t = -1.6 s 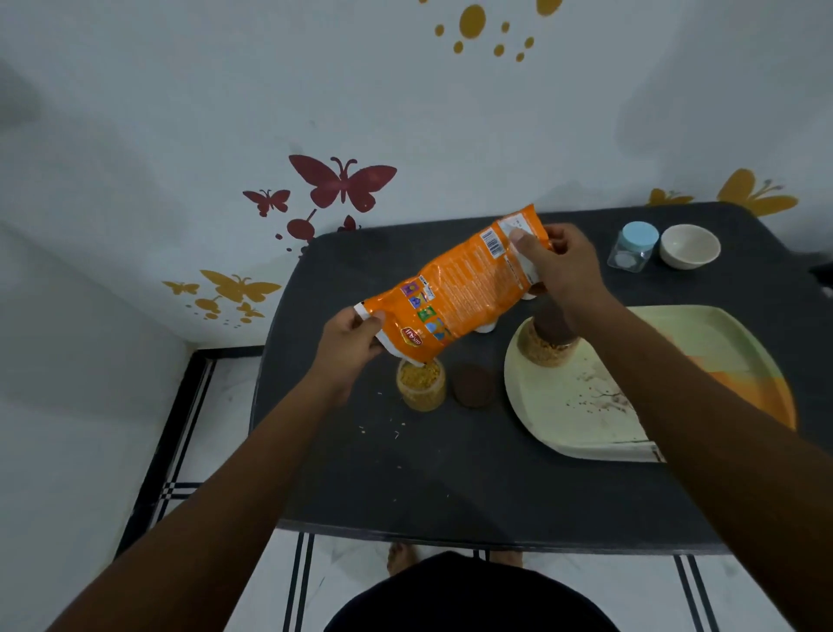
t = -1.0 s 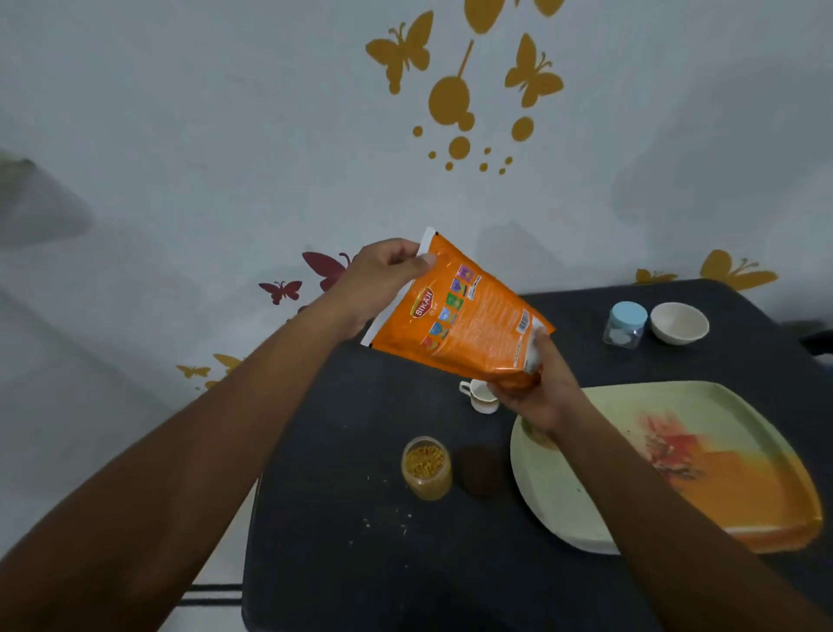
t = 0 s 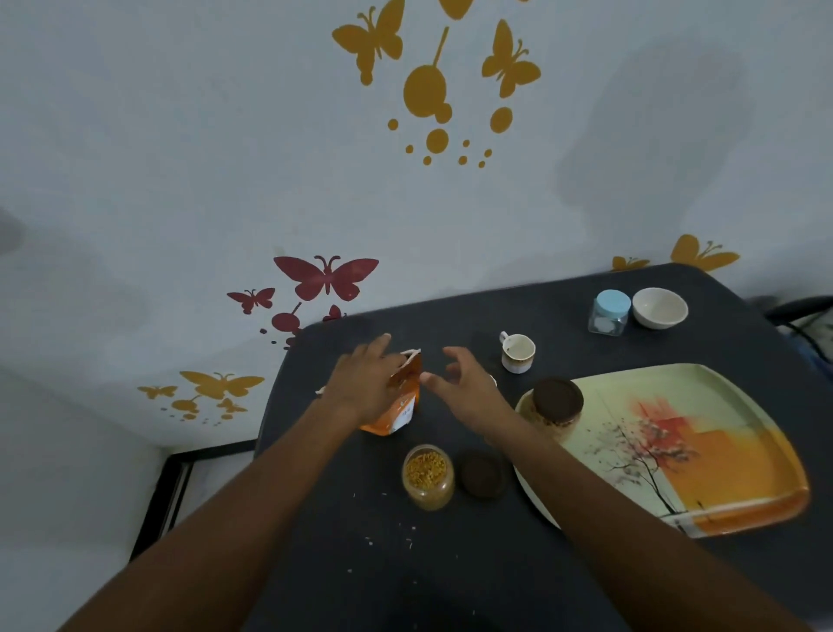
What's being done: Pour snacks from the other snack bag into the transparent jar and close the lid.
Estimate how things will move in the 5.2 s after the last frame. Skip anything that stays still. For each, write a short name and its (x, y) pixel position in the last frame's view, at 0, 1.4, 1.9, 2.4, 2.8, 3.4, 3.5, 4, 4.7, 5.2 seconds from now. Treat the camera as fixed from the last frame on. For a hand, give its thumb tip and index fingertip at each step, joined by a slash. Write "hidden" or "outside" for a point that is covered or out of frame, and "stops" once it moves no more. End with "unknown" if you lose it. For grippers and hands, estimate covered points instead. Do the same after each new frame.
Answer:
orange snack bag: (394, 397) (377, 395) (378, 394) (371, 386) stops
transparent snack jar: (428, 477) (428, 477) (428, 477) (431, 473) (432, 476) (423, 436) (417, 429) (420, 423) (430, 429) (440, 425)
brown jar lid: (482, 474) (482, 474) (482, 474) (472, 474) (474, 479) (436, 417) (432, 414) (435, 412) (445, 422) (456, 416)
left hand: (403, 382)/(403, 359) (338, 384)/(341, 357) (351, 392)/(345, 350) (440, 503)/(416, 419) (451, 508)/(412, 444) (444, 473)/(427, 408) (436, 470)/(419, 397) (426, 467)/(418, 392) (439, 462)/(431, 406) (452, 457)/(443, 404)
right hand: (423, 371)/(445, 346) (400, 371)/(390, 355) (386, 368)/(383, 339) (467, 443)/(464, 398) (470, 504)/(469, 447) (435, 452)/(415, 399) (434, 451)/(412, 394) (428, 452)/(413, 393) (444, 409)/(466, 417) (437, 432)/(440, 394)

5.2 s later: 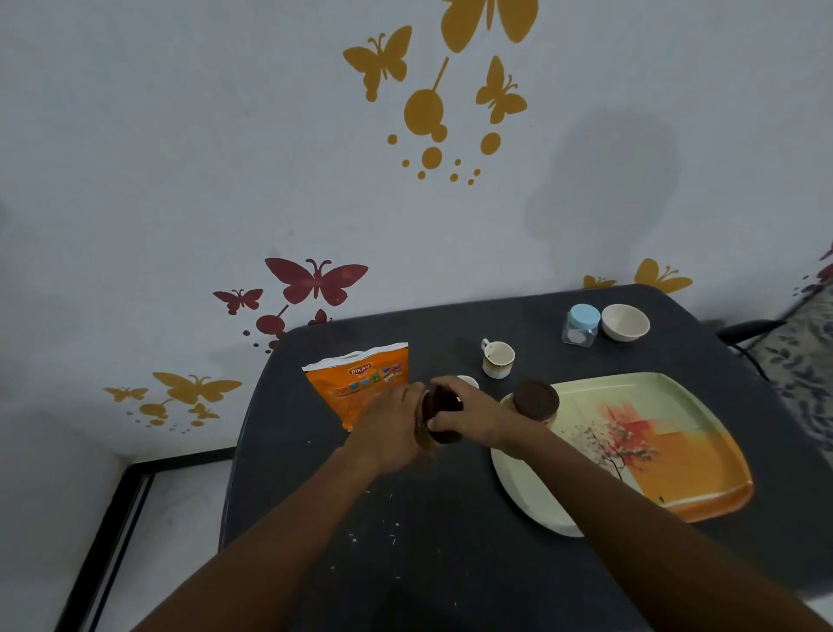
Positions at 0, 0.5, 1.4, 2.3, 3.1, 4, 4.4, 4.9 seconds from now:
orange snack bag: (359, 382) (359, 382) (359, 382) (359, 382) (359, 382) (359, 382) (368, 383) (538, 254)
transparent snack jar: (427, 421) (431, 427) (452, 431) (590, 378) (575, 402) stops
brown jar lid: (442, 412) (443, 414) (460, 413) (613, 365) (574, 385) (581, 387) stops
left hand: (439, 448)/(432, 398) (444, 456)/(435, 409) (464, 463)/(451, 402) (560, 423)/(555, 398) (545, 424)/(539, 396) (412, 336)/(409, 316) (344, 355)/(345, 350) (505, 204)/(504, 209)
right hand: (427, 423)/(429, 389) (423, 423)/(440, 394) (440, 426)/(465, 389) (598, 382)/(616, 354) (568, 409)/(562, 366) (448, 333)/(444, 321) (388, 354)/(378, 347) (566, 270)/(580, 243)

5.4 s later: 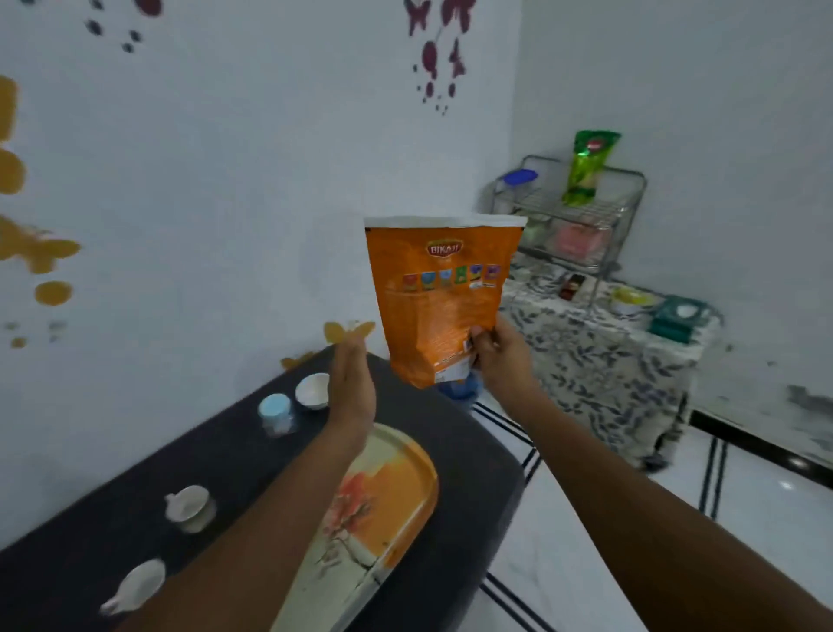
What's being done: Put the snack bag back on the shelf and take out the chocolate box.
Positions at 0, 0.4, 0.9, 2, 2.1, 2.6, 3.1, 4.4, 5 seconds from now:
orange snack bag: (439, 297) (610, 266) (674, 213) (595, 153) (591, 155) (623, 168) (622, 193) (608, 216) (608, 216)
left hand: (363, 332)/(378, 330) (562, 313)/(572, 316) (622, 244)/(626, 242) (601, 169)/(605, 159) (600, 164)/(603, 161) (614, 173)/(612, 178) (612, 198)/(610, 199) (573, 253)/(576, 251) (564, 285)/(560, 283)
right hand: (478, 326)/(468, 324) (648, 296)/(638, 300) (690, 258)/(680, 241) (639, 174)/(635, 166) (635, 174)/(631, 167) (632, 165)/(626, 169) (630, 183)/(630, 186) (594, 263)/(591, 262) (575, 293)/(574, 292)

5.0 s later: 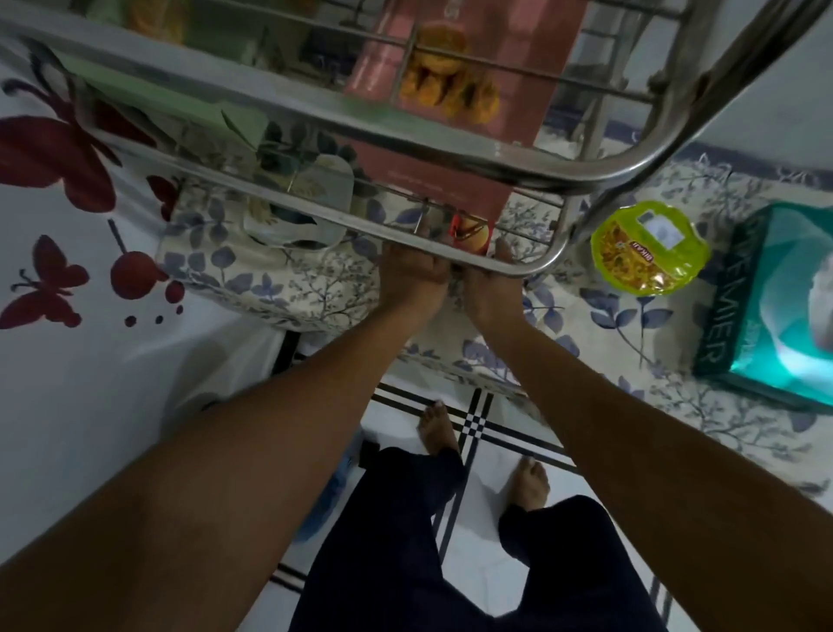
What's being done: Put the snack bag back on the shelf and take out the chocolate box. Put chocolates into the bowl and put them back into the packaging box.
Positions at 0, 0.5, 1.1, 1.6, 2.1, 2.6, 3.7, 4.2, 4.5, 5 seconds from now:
Dark Fantasy chocolate box: (470, 232) (432, 253) (309, 472) outside hidden hidden outside outside outside outside
left hand: (446, 244)/(433, 223) (430, 275)/(423, 285) (329, 525)/(310, 497) outside unknown
right hand: (480, 262)/(478, 255) (446, 282)/(444, 279) (355, 525)/(363, 471) outside unknown

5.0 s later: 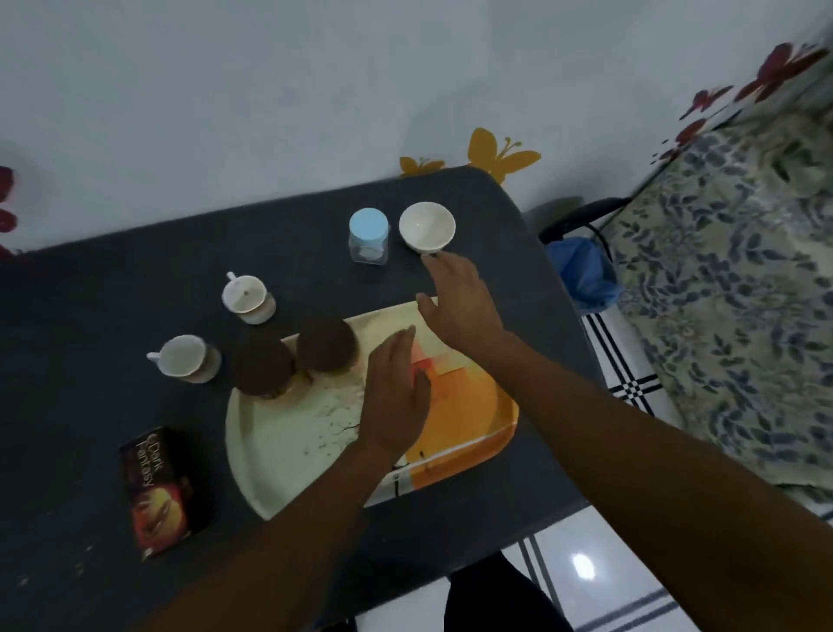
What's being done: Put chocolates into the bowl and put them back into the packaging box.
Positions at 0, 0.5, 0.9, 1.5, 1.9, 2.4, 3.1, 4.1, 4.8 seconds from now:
Dark Fantasy chocolate box: (159, 491) (159, 491) (159, 491) (159, 491) (159, 491) (165, 479) (173, 360) (270, 288) (246, 314)
small white bowl: (427, 227) (427, 227) (422, 229) (445, 324) stops
left hand: (423, 359)/(407, 332) (436, 363)/(408, 331) (436, 367)/(407, 333) (437, 396)/(406, 362) (377, 402)/(376, 381) (175, 473)/(131, 443) (135, 390)/(135, 330) (157, 232)/(153, 225) (132, 304)/(173, 316)
right hand: (421, 294)/(430, 255) (410, 256)/(419, 201) (414, 258)/(413, 206) (427, 352)/(423, 299) (383, 347)/(383, 309) (170, 460)/(187, 425) (141, 319)/(174, 324) (353, 261)/(321, 291) (343, 296)/(342, 299)

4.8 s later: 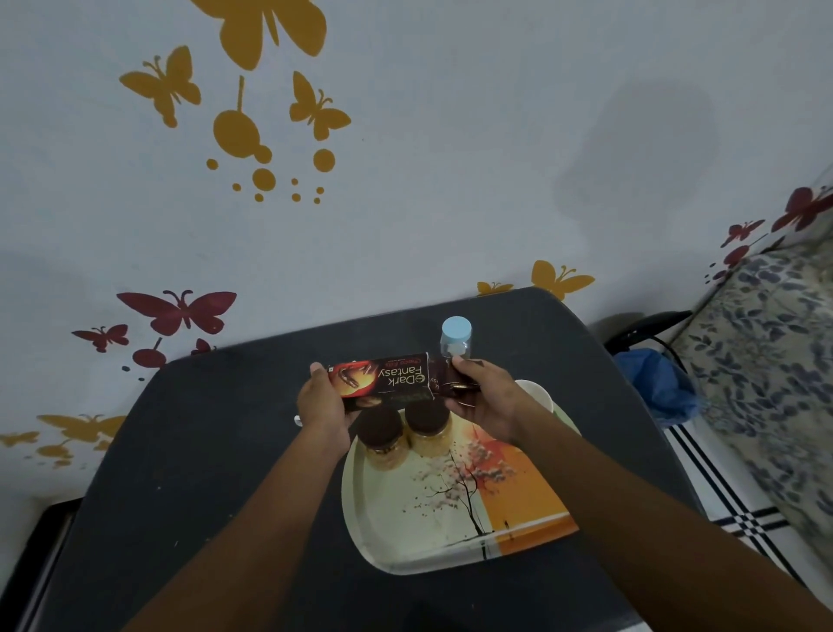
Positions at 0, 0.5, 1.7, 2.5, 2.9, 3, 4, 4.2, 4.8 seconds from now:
Dark Fantasy chocolate box: (380, 379) (405, 383) (423, 381) (482, 347) (438, 370) (432, 376) (561, 408) (631, 434) outside
dark wrapped chocolate: (453, 378) (469, 384) (518, 406) (516, 411) stops
dark wrapped chocolate: hidden hidden hidden hidden (516, 384) (532, 388) (537, 391) stops
left hand: (320, 365)/(338, 376) (344, 364)/(362, 371) (372, 368)/(386, 374) (447, 296)/(453, 296) (379, 351)/(398, 360) (376, 359)/(391, 366) (499, 376)/(519, 390) (572, 400)/(579, 403) outside
right hand: (451, 362)/(449, 367) (460, 371)/(461, 369) (517, 396)/(522, 378) (520, 340)/(496, 353) (522, 381)/(525, 380) (529, 396)/(531, 390) (618, 395)/(613, 405) (693, 426)/(688, 434) outside

